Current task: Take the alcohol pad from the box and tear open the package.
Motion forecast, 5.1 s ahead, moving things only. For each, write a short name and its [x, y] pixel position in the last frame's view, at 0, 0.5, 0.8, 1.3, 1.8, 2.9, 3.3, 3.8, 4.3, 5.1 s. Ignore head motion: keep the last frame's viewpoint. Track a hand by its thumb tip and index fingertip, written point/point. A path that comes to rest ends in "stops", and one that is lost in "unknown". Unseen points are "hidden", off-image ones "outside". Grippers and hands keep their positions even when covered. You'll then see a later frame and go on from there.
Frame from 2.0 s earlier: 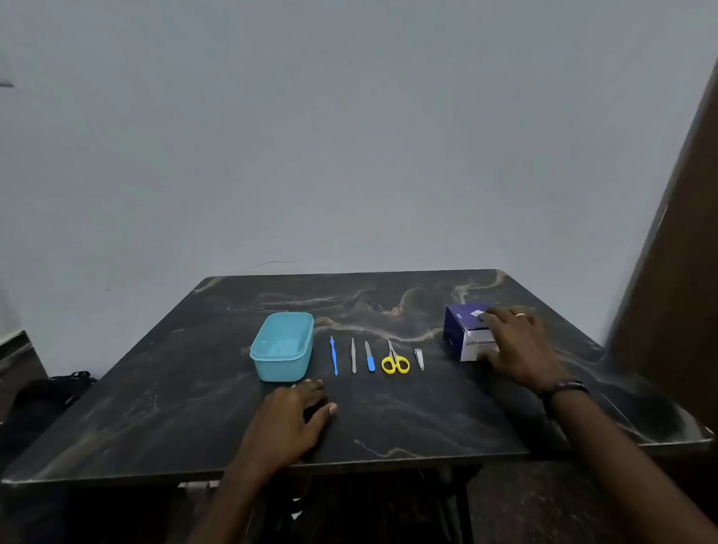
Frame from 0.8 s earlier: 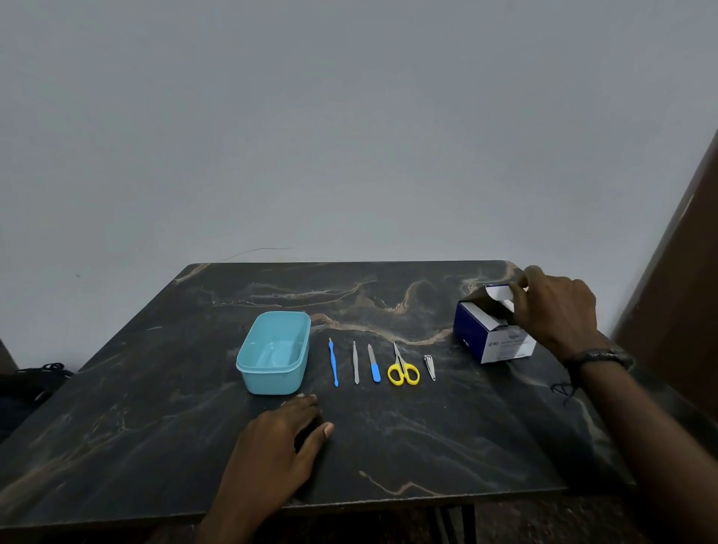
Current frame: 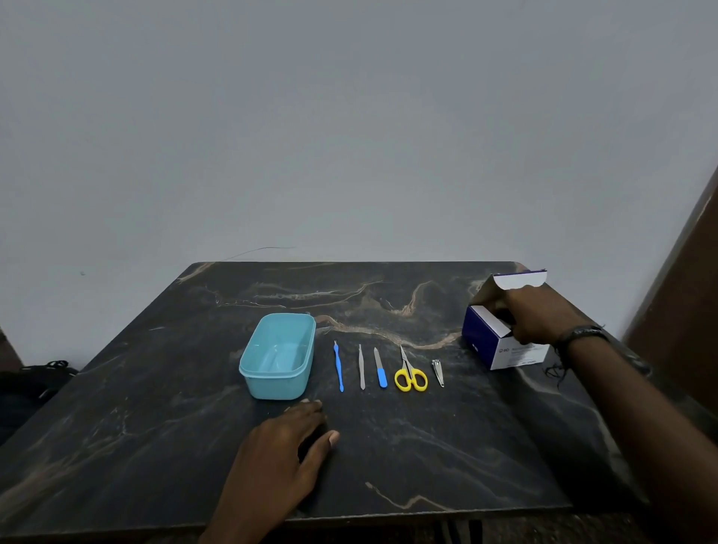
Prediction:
white printed alcohol pad wrapper: hidden hidden [520, 329] [427, 401] [373, 438] [353, 405] [352, 409] [353, 412] [350, 411] [352, 405]
small white alcohol pad: hidden hidden hidden hidden hidden hidden hidden hidden [381, 392] [368, 427]
left hand: [336, 439]/[332, 419] [337, 436]/[333, 415] [338, 437]/[334, 411] [332, 415]/[337, 402] [362, 421]/[364, 409] [346, 422]/[341, 413] [349, 421]/[343, 406] [350, 425]/[346, 413] [348, 424]/[343, 414] [343, 418]/[345, 417]
right hand: [517, 326]/[495, 317] [515, 320]/[511, 311] [537, 335]/[531, 324] [438, 403]/[436, 393] [369, 416]/[367, 400] [375, 403]/[372, 406] [373, 407]/[362, 407] [372, 411]/[364, 408] [392, 395]/[393, 399] [368, 402]/[372, 419]

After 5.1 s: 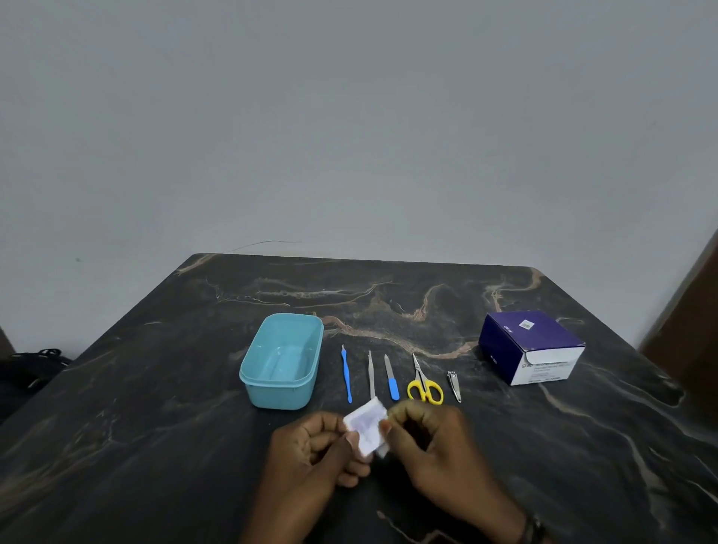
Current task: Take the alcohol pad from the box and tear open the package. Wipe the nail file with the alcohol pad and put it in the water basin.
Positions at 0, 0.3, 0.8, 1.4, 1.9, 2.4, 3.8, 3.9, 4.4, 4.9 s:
white printed alcohol pad wrapper: [367, 425] [432, 284] [445, 316] stops
small white alcohol pad: [383, 450] [444, 300] [442, 304] [439, 309] [426, 343] [418, 348] [439, 321] stops
slim blue plastic manicure tool: [347, 374] [347, 374] [347, 374] [347, 374] [347, 374] [359, 350] [436, 328] [438, 329] [439, 335] [440, 335]
left hand: [354, 437]/[356, 436] [354, 433]/[356, 432] [351, 429]/[354, 435] [343, 399]/[352, 414] [349, 374]/[342, 375] [356, 370]/[355, 362] [429, 351]/[429, 358] [432, 351]/[432, 357] stops
right hand: [383, 421]/[387, 440] [456, 282]/[466, 295] [446, 316]/[455, 309] [439, 312]/[442, 286] [429, 341]/[427, 340] [424, 347]/[421, 345] [446, 322]/[440, 316] [447, 325]/[443, 316] [443, 327]/[425, 330] [440, 326]/[426, 334]

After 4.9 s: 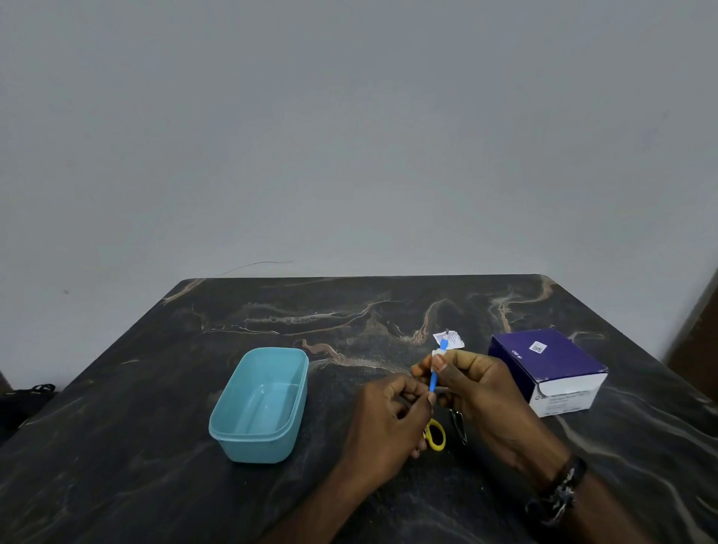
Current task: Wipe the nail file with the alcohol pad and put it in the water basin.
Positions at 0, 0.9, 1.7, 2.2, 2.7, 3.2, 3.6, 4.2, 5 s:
small white alcohol pad: [438, 358] [456, 344] [465, 337] [468, 336] [464, 337] [432, 360] [433, 359] [430, 362] [456, 349]
slim blue plastic manicure tool: [436, 369] [446, 376] [449, 375] [451, 375] [449, 375] [434, 366] [435, 368] [432, 363] [437, 367]
left hand: [432, 392]/[434, 398] [439, 398]/[440, 403] [439, 399]/[440, 403] [440, 402]/[441, 405] [439, 399]/[441, 404] [433, 391]/[434, 396] [433, 392]/[430, 396] [428, 388]/[428, 394] [424, 375]/[429, 380]
right hand: [436, 358]/[421, 367] [454, 345]/[440, 348] [461, 340]/[447, 342] [466, 339]/[448, 340] [462, 341]/[447, 343] [431, 358]/[418, 366] [431, 358]/[418, 366] [426, 363]/[414, 367] [453, 346]/[437, 351]

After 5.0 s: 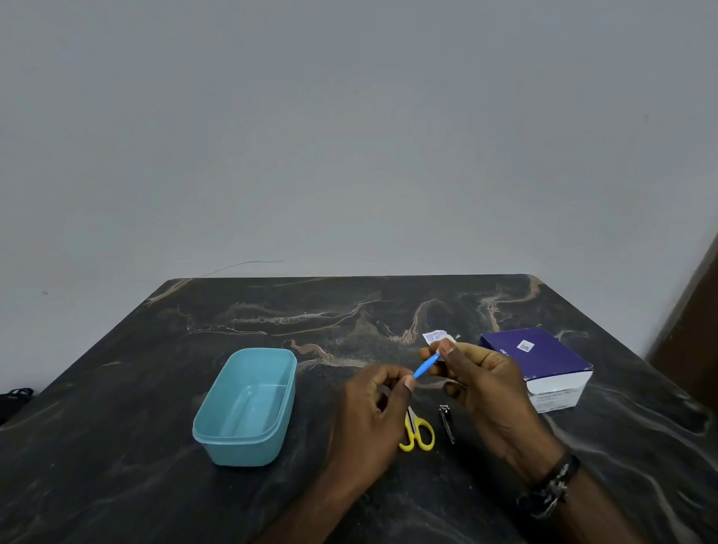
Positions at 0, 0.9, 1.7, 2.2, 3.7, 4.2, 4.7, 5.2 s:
small white alcohol pad: [444, 348] [406, 380] [404, 392] [401, 390] [429, 359] [437, 350] [452, 342] [454, 341]
slim blue plastic manicure tool: [425, 366] [365, 360] [385, 384] [397, 395] [430, 354] [434, 362] [440, 370] [441, 366]
left hand: [412, 375]/[417, 379] [337, 338]/[339, 330] [372, 352]/[375, 327] [387, 362]/[391, 346] [422, 391]/[420, 393] [424, 394]/[422, 392] [431, 400]/[434, 399] [429, 396]/[433, 398]
right hand: [442, 345]/[426, 350] [412, 374]/[401, 379] [396, 399]/[397, 370] [393, 397]/[399, 375] [421, 366]/[407, 362] [430, 355]/[414, 360] [441, 345]/[426, 354] [443, 343]/[426, 352]

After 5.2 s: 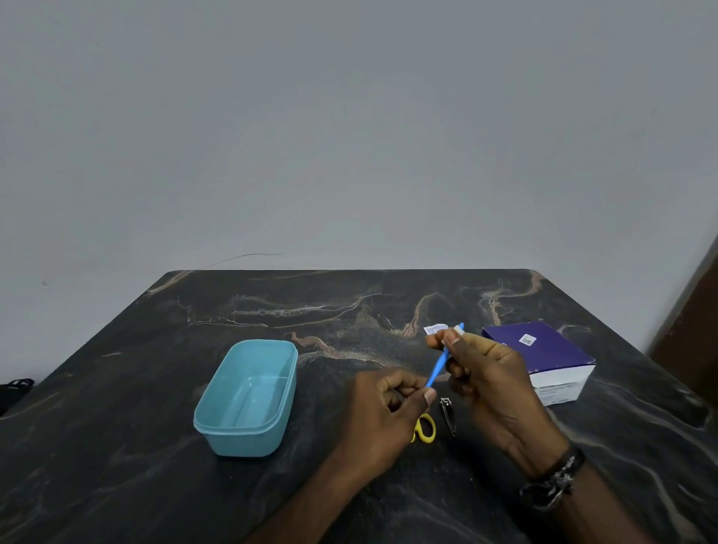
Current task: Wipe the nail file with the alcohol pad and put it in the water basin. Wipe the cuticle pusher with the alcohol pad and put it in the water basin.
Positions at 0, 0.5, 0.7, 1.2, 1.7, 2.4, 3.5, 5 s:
small white alcohol pad: [457, 333] [444, 342] [463, 330] [467, 328] [469, 327] [451, 336] [435, 346] [434, 348]
slim blue plastic manicure tool: [443, 359] [437, 357] [444, 363] [445, 363] [446, 362] [437, 358] [378, 311] hidden
left hand: [431, 389]/[436, 391] [426, 388]/[433, 391] [430, 392]/[438, 396] [431, 392]/[441, 397] [429, 389]/[437, 394] [422, 383]/[426, 387] [352, 291]/[356, 305] [354, 358]/[356, 357]
right hand: [446, 335]/[428, 344] [434, 342]/[419, 350] [450, 332]/[433, 340] [458, 327]/[435, 334] [460, 327]/[439, 333] [441, 340]/[425, 348] [427, 350]/[407, 361] [426, 348]/[413, 359]

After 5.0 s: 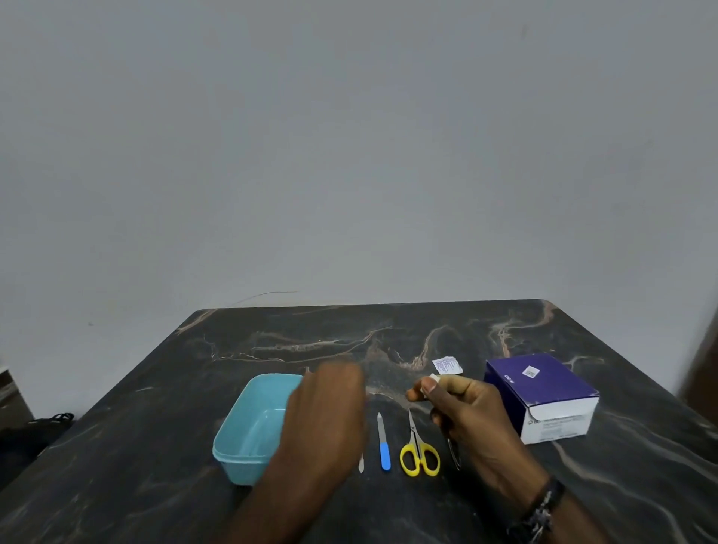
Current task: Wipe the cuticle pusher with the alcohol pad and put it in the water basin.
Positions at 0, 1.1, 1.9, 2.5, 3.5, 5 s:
slim silver metal manicure tool: [361, 462] [417, 380] [409, 387] [409, 388] [413, 396] [419, 381]
left hand: [356, 391]/[359, 390] [422, 398]/[418, 393] [420, 407]/[415, 391] [420, 408]/[415, 393] [421, 412]/[425, 400] [413, 414]/[420, 409]
right hand: [425, 381]/[413, 391] [436, 377]/[428, 376] [430, 378]/[420, 378] [432, 378]/[422, 381] [424, 385]/[415, 395] [427, 384]/[419, 396]

